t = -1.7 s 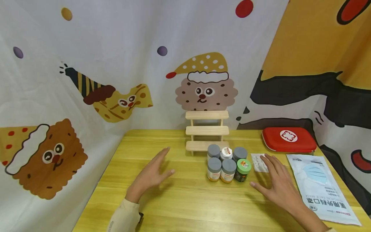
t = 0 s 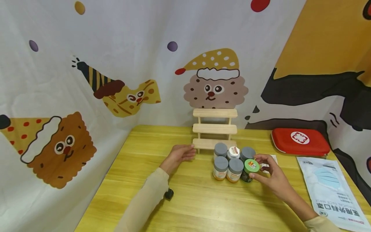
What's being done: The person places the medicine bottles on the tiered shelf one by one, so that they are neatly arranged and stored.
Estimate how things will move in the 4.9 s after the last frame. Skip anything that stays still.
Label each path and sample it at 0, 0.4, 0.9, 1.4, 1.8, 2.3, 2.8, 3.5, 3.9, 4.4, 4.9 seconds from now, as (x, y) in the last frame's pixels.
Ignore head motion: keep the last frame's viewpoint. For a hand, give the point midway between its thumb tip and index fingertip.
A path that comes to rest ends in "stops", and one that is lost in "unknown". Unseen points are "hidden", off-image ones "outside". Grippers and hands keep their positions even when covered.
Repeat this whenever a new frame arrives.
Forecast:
dark bottle with green cap: (249, 171) (249, 171) (250, 171) (255, 173) (256, 166) (248, 147) (234, 127) (222, 109) (213, 104) (207, 104) (205, 103)
right hand: (254, 165) (254, 167) (253, 168) (259, 168) (261, 161) (252, 142) (239, 122) (225, 103) (218, 98) (211, 97) (207, 95)

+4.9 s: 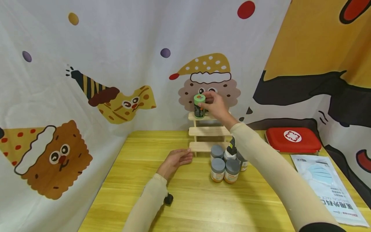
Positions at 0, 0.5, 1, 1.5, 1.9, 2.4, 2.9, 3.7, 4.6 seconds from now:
right hand: (201, 98) (203, 101) (209, 106) (216, 114) (225, 125) (232, 143) (235, 156) (235, 167) (234, 169)

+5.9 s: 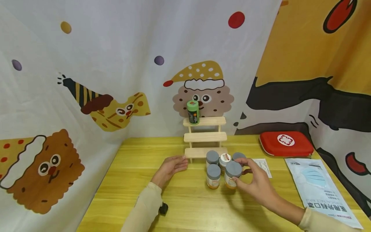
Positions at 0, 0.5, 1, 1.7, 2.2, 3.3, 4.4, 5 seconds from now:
gray-capped bottle with white and orange label: (232, 175) (238, 164) (236, 153) (222, 139) (218, 128) (208, 112) stops
right hand: (236, 170) (241, 159) (237, 146) (224, 132) (220, 121) (210, 106) (213, 109) (218, 118)

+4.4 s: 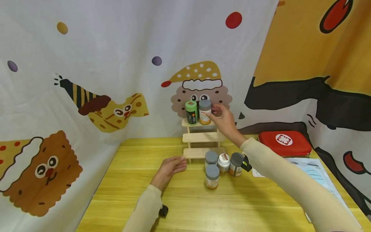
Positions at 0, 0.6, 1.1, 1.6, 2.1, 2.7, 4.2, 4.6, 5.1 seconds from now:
right hand: (211, 109) (216, 119) (222, 127) (223, 137) (225, 150) (221, 163) (212, 173) (212, 170) (212, 167)

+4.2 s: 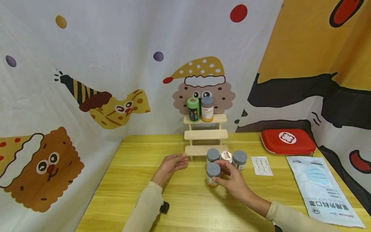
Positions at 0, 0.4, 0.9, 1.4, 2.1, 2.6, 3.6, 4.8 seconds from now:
gray-capped bottle with white and orange label: (213, 175) (212, 174) (213, 171) (222, 158) (230, 133) (229, 117) (221, 109) (220, 108)
right hand: (214, 171) (214, 169) (214, 166) (224, 151) (232, 127) (232, 109) (224, 101) (223, 102)

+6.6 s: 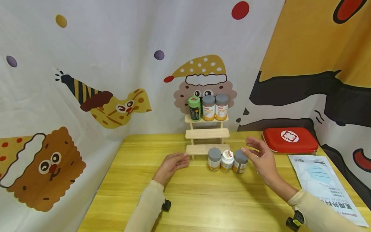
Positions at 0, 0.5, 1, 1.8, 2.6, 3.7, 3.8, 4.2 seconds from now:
gray-capped bottle with white and orange label: (240, 162) (240, 162) (241, 161) (243, 160) (245, 143) (225, 127) (223, 127) (213, 125)
right hand: (247, 143) (244, 153) (242, 156) (244, 154) (247, 138) (229, 123) (227, 122) (217, 121)

